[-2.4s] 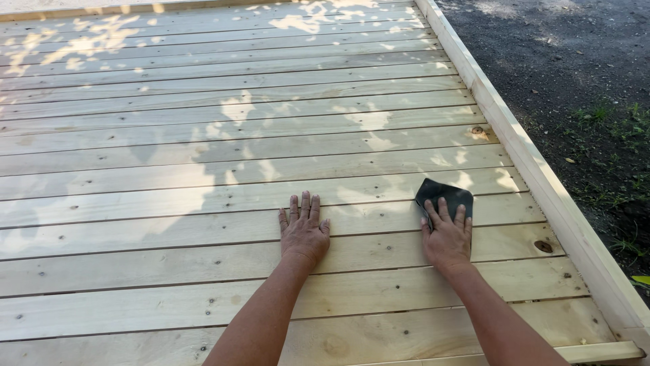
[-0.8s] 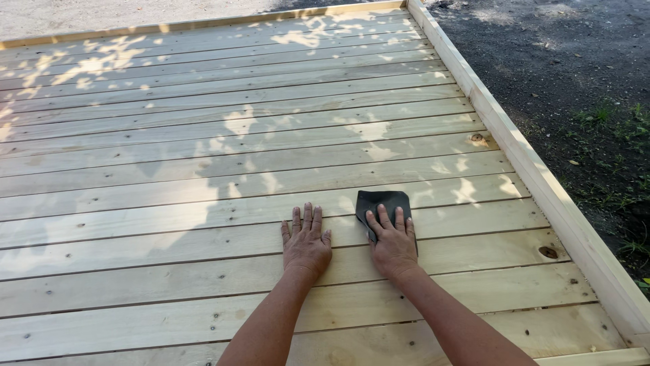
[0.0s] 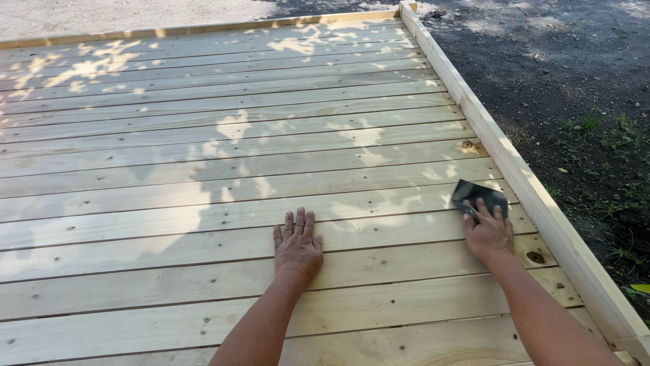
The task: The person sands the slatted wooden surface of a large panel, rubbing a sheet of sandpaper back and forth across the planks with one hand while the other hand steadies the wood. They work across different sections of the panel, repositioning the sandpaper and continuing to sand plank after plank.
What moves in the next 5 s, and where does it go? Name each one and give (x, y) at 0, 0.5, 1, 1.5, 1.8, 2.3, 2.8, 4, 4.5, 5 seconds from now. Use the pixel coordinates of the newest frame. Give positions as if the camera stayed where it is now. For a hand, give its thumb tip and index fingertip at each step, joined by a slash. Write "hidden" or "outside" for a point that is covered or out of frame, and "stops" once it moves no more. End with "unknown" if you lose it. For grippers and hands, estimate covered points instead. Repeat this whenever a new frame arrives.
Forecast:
dark folded sandpaper sheet: (479, 201) (467, 202) (405, 211) (352, 234) (515, 229) (407, 266) (388, 284) (397, 290) (477, 273) (448, 284)
left hand: (318, 234)/(308, 210) (314, 239)/(305, 214) (294, 243)/(287, 215) (278, 238)/(266, 213) (280, 237)/(268, 213) (279, 236)/(268, 212) (306, 241)/(291, 217) (304, 242)/(291, 217) (304, 244)/(292, 219) (259, 246)/(245, 223)
right hand: (461, 209)/(462, 192) (453, 214)/(452, 196) (394, 231)/(391, 209) (340, 261)/(341, 233) (482, 235)/(489, 213) (396, 298)/(391, 268) (375, 318)/(376, 284) (398, 331)/(387, 304) (466, 302)/(457, 275) (452, 323)/(428, 294)

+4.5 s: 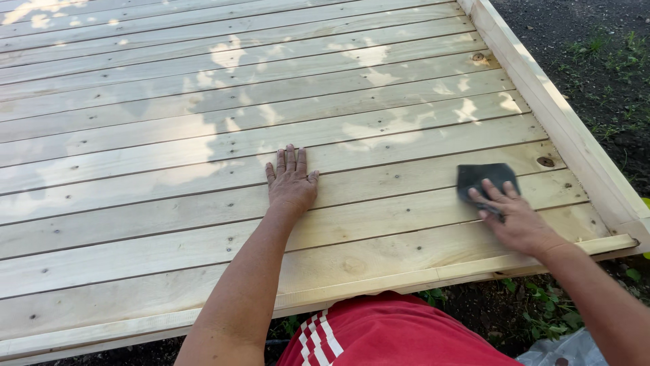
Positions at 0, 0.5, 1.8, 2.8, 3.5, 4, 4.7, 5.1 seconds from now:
dark folded sandpaper sheet: (487, 185) (461, 196) (322, 253) (181, 272) (183, 274) (313, 255) (356, 248) (353, 248)
left hand: (316, 171)/(301, 148) (271, 176)/(253, 155) (226, 189)/(241, 185) (197, 194)/(200, 194) (175, 219)/(195, 218) (184, 216)/(200, 215) (236, 206)/(248, 203) (243, 195)/(245, 191)
right hand: (477, 212)/(468, 190) (465, 230)/(441, 207) (339, 285)/(315, 279) (205, 295)/(192, 295) (210, 302)/(193, 299) (328, 288)/(308, 278) (365, 281)/(348, 268) (371, 279)/(353, 269)

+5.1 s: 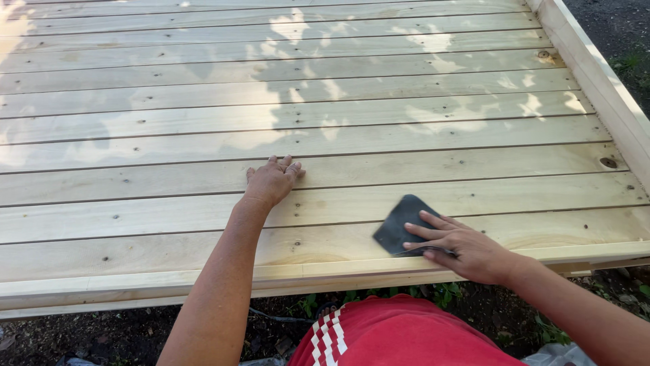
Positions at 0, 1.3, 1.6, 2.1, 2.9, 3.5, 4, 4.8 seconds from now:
dark folded sandpaper sheet: (407, 227) (469, 190) (376, 191) (370, 190) (409, 197) (438, 195) (484, 192) (588, 191)
left hand: (298, 165)/(296, 163) (310, 180)/(304, 171) (311, 180)/(305, 170) (311, 181)/(306, 171) (318, 171)/(316, 173) (373, 166)/(370, 168) (423, 169)/(418, 163) (428, 161)/(424, 158)
right hand: (425, 257)/(404, 247) (489, 217)/(475, 213) (391, 221)/(386, 221) (378, 220)/(373, 222) (418, 225)/(405, 226) (450, 226)/(439, 225) (494, 227)/(484, 226) (595, 219)/(579, 217)

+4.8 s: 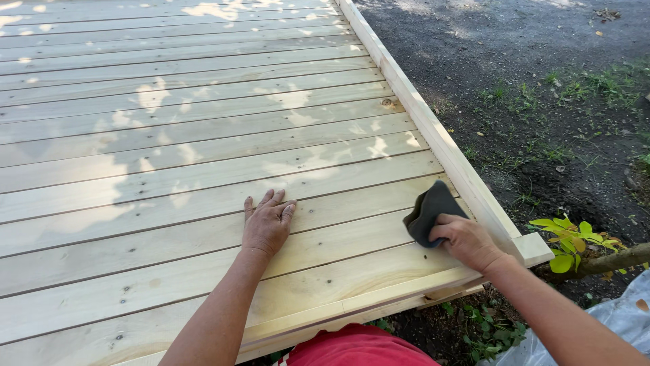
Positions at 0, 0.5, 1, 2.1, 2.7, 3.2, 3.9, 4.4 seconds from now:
dark folded sandpaper sheet: (434, 213) (380, 224) (329, 236) (196, 258) (138, 266) (121, 266) outside outside
left hand: (292, 207)/(294, 203) (293, 206)/(295, 203) (277, 189)/(292, 197) (52, 244)/(86, 242) outside/(50, 255) outside outside outside
right hand: (444, 238)/(432, 239) (399, 253)/(391, 253) (346, 265)/(338, 265) (213, 292)/(200, 292) (155, 299)/(144, 301) (136, 300)/(123, 304) outside outside

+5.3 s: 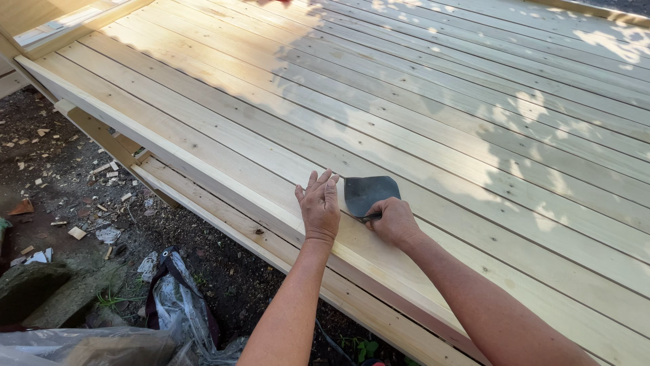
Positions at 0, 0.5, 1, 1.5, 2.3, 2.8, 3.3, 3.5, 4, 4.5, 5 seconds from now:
dark folded sandpaper sheet: (371, 196) (367, 194) (350, 182) (352, 183) (410, 254) (388, 215) (447, 217) (548, 260) (482, 249) outside outside
left hand: (332, 177)/(341, 174) (337, 176)/(343, 173) (334, 175)/(339, 170) (329, 176)/(334, 168) (325, 180)/(333, 171) (323, 181)/(328, 176) (393, 196)/(391, 181) (424, 218)/(421, 194) (419, 219)/(414, 194) (441, 227)/(430, 195) (489, 247)/(481, 214)
right hand: (365, 224)/(363, 218) (365, 220)/(362, 211) (348, 207)/(345, 206) (346, 206)/(341, 208) (417, 292)/(387, 277) (384, 251)/(371, 231) (426, 237)/(428, 216) (516, 271)/(519, 250) (467, 274)/(465, 253) (632, 317)/(643, 298) outside

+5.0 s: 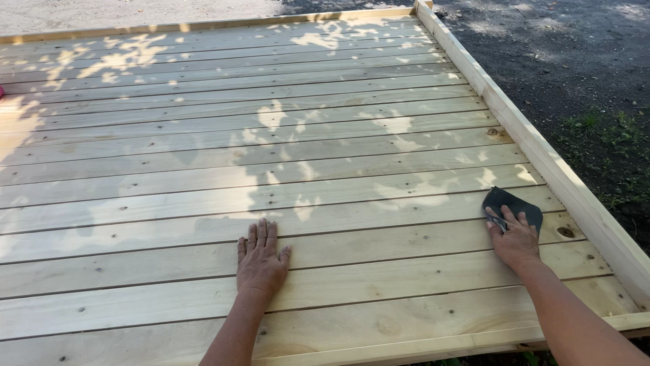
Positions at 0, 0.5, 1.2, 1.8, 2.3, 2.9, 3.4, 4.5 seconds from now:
dark folded sandpaper sheet: (512, 211) (508, 198) (489, 190) (440, 160) (493, 156) (486, 138) (485, 138) (471, 154)
left hand: (288, 247)/(272, 222) (356, 226)/(335, 203) (386, 212)/(362, 190) (387, 191)/(373, 171) (407, 173)/(388, 153) (418, 171)/(398, 151) stops
right hand: (480, 214)/(480, 197) (486, 214)/(480, 196) (471, 206)/(467, 192) (425, 175)/(420, 163) (476, 166)/(476, 153) (470, 151)/(468, 136) (469, 148)/(466, 136) (459, 165)/(453, 151)

